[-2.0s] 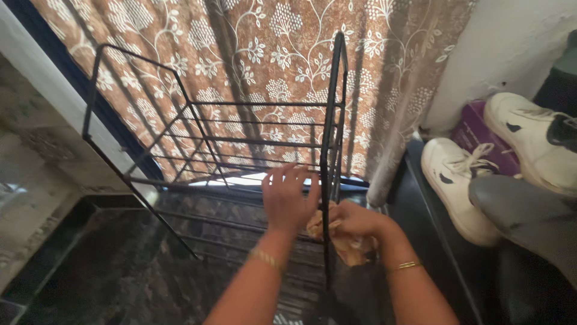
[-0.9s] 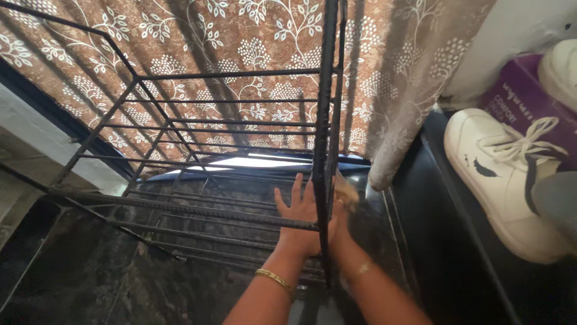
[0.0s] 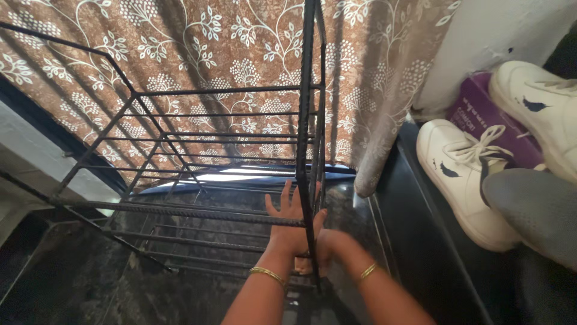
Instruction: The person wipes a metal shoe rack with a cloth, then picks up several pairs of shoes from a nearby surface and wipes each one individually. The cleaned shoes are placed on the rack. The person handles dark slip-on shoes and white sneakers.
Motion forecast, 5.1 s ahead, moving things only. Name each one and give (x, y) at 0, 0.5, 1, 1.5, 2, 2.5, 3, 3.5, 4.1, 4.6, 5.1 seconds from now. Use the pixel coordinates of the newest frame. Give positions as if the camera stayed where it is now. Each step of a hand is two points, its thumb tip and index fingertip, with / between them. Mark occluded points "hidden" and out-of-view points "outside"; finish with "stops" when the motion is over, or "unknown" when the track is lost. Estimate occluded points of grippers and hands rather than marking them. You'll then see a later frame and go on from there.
black metal shoe rack: (198, 172) (199, 168) (202, 170) (201, 171) (198, 172) (198, 169) (193, 179) (187, 177) (169, 173) (178, 190) (187, 191)
orange cloth: (304, 265) (336, 197) (327, 286) (333, 233) (339, 270) (336, 197) (311, 204) (312, 192) (314, 179) (351, 168) (307, 225)
left hand: (323, 213)/(316, 181) (323, 214)/(316, 181) (325, 213)/(317, 182) (325, 212)/(317, 180) (324, 210)/(316, 183) (322, 213)/(317, 186) (330, 218)/(319, 186) (322, 241)/(313, 204) (203, 203)/(186, 198) (222, 223)/(208, 217) (216, 237)/(207, 226)
right hand: (312, 258)/(309, 245) (329, 209)/(330, 196) (328, 281)/(319, 279) (322, 245)/(325, 224) (334, 240)/(329, 239) (347, 181)/(336, 182) (297, 210)/(326, 190) (302, 200)/(326, 191) (302, 187)/(333, 171) (335, 174)/(379, 156) (261, 238)/(290, 216)

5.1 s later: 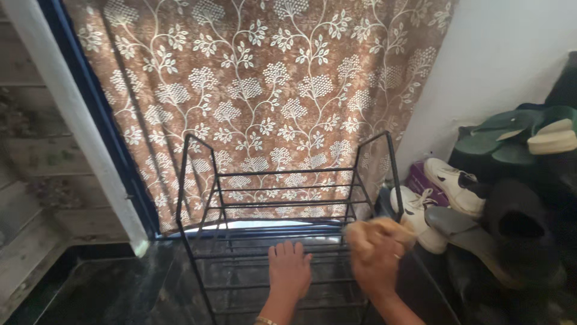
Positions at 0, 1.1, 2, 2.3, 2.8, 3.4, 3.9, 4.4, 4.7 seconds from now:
black metal shoe rack: (288, 230) (284, 236) (283, 235) (281, 234) (299, 239) (293, 232) (290, 231) (299, 232) (298, 231)
orange cloth: (379, 235) (329, 243) (322, 253) (353, 246) (371, 225) (310, 269) (308, 283) (301, 249) (287, 250)
left hand: (310, 257)/(299, 253) (282, 260)/(269, 240) (282, 266)/(271, 246) (278, 257)/(272, 252) (289, 282)/(295, 248) (273, 299)/(293, 250) (286, 277)/(292, 245) (280, 296)/(278, 269) (268, 271)/(250, 259)
right hand: (353, 246)/(369, 232) (329, 241)/(335, 237) (325, 272)/(327, 249) (355, 253)/(358, 240) (369, 237)/(376, 220) (299, 297)/(295, 277) (270, 295)/(280, 273) (292, 260)/(298, 254) (280, 272)/(279, 264)

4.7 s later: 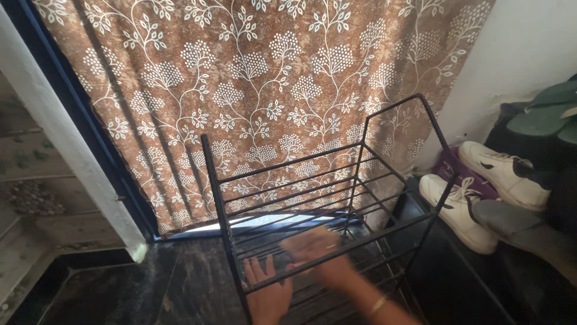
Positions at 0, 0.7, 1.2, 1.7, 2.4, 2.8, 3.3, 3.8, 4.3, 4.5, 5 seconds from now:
black metal shoe rack: (320, 221) (330, 223) (327, 223) (326, 218) (331, 219) (330, 219) (331, 219) (333, 215) (332, 211) (328, 212) (328, 219)
orange cloth: (309, 243) (279, 245) (357, 183) (311, 213) (244, 217) (347, 180) (243, 222) (354, 181) (250, 233) (239, 246) (396, 244)
left hand: (290, 268)/(268, 254) (295, 269)/(268, 247) (306, 277)/(274, 252) (306, 276)/(268, 248) (312, 279)/(277, 249) (313, 283)/(275, 254) (314, 278)/(276, 252) (314, 278)/(275, 252) (300, 265)/(260, 245) (311, 284)/(278, 248) outside/(300, 322)
right hand: (302, 268)/(300, 258) (274, 262)/(263, 246) (351, 192)/(365, 179) (304, 223)/(306, 212) (253, 227)/(243, 220) (338, 187)/(336, 184) (256, 238)/(242, 231) (340, 186)/(337, 180) (247, 253)/(240, 240) (257, 271)/(247, 257) (383, 268)/(383, 251)

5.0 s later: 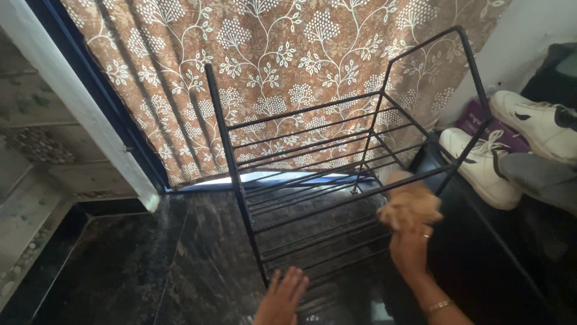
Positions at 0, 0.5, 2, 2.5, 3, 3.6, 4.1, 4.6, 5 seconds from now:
orange cloth: (410, 203) (311, 255) (302, 214) (393, 173) (282, 205) (323, 170) (346, 167) (269, 197) (268, 211)
left hand: (297, 310)/(306, 275) (316, 264)/(294, 238) (297, 236)/(279, 220) (309, 244)/(284, 225) (314, 250)/(279, 230) (316, 248)/(280, 228) (314, 247)/(278, 228) (300, 240)/(269, 229) (292, 239)/(258, 231)
right hand: (394, 227)/(396, 210) (295, 281)/(288, 259) (298, 214)/(293, 206) (386, 178)/(383, 174) (284, 213)/(279, 206) (311, 172)/(310, 167) (334, 175)/(330, 172) (275, 205)/(268, 192) (268, 229)/(259, 223)

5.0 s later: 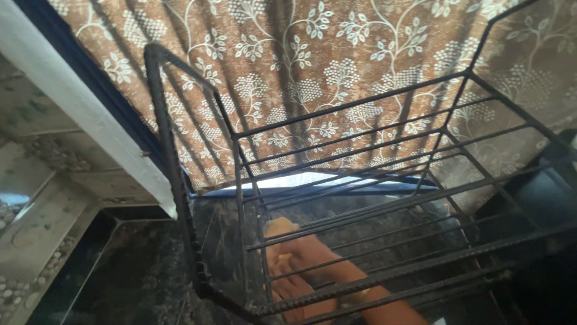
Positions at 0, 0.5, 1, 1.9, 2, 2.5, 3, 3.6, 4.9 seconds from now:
black metal shoe rack: (374, 194) (360, 201) (357, 196) (376, 194) (382, 195) (374, 232) (367, 275) (360, 269) (389, 288)
orange cloth: (280, 233) (442, 191) (397, 245) (407, 288) (357, 299) outside (327, 246) (372, 274) outside
left hand: (311, 269)/(267, 258) (330, 282)/(281, 253) (329, 280)/(288, 253) (332, 301)/(316, 274) (331, 303)/(317, 278) outside/(333, 308) (186, 300)/(161, 224) (304, 312)/(295, 258) outside
right hand: (279, 256)/(268, 248) (427, 204)/(435, 199) (357, 248)/(368, 235) (387, 299)/(393, 280) (345, 319)/(350, 289) outside/(330, 314) outside/(297, 319) outside/(370, 311) outside

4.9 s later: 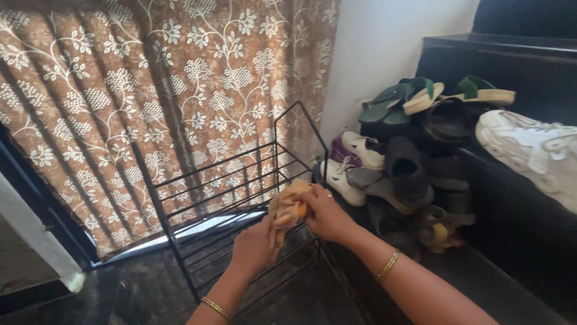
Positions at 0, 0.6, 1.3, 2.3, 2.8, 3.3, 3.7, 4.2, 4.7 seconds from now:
orange cloth: (288, 208) (371, 147) (430, 147) (346, 161) (341, 161) (330, 165) (303, 183) (305, 186) (337, 170)
black slip-on shoe: (407, 170) (407, 170) (393, 166) (300, 191) (287, 196) (306, 192) (302, 167) (309, 204) (316, 210)
left hand: (276, 226)/(272, 219) (362, 155)/(360, 150) (390, 177)/(380, 179) (301, 192)/(296, 189) (279, 192)/(279, 188) (308, 193)/(297, 181) (300, 193)/(293, 185) (300, 199)/(298, 193) (308, 200)/(305, 197)
right hand: (309, 215)/(295, 197) (380, 165)/(384, 145) (421, 156)/(433, 137) (349, 172)/(352, 147) (339, 171)/(343, 150) (327, 179)/(327, 154) (306, 203)/(298, 183) (306, 201)/(299, 184) (336, 185)/(333, 165)

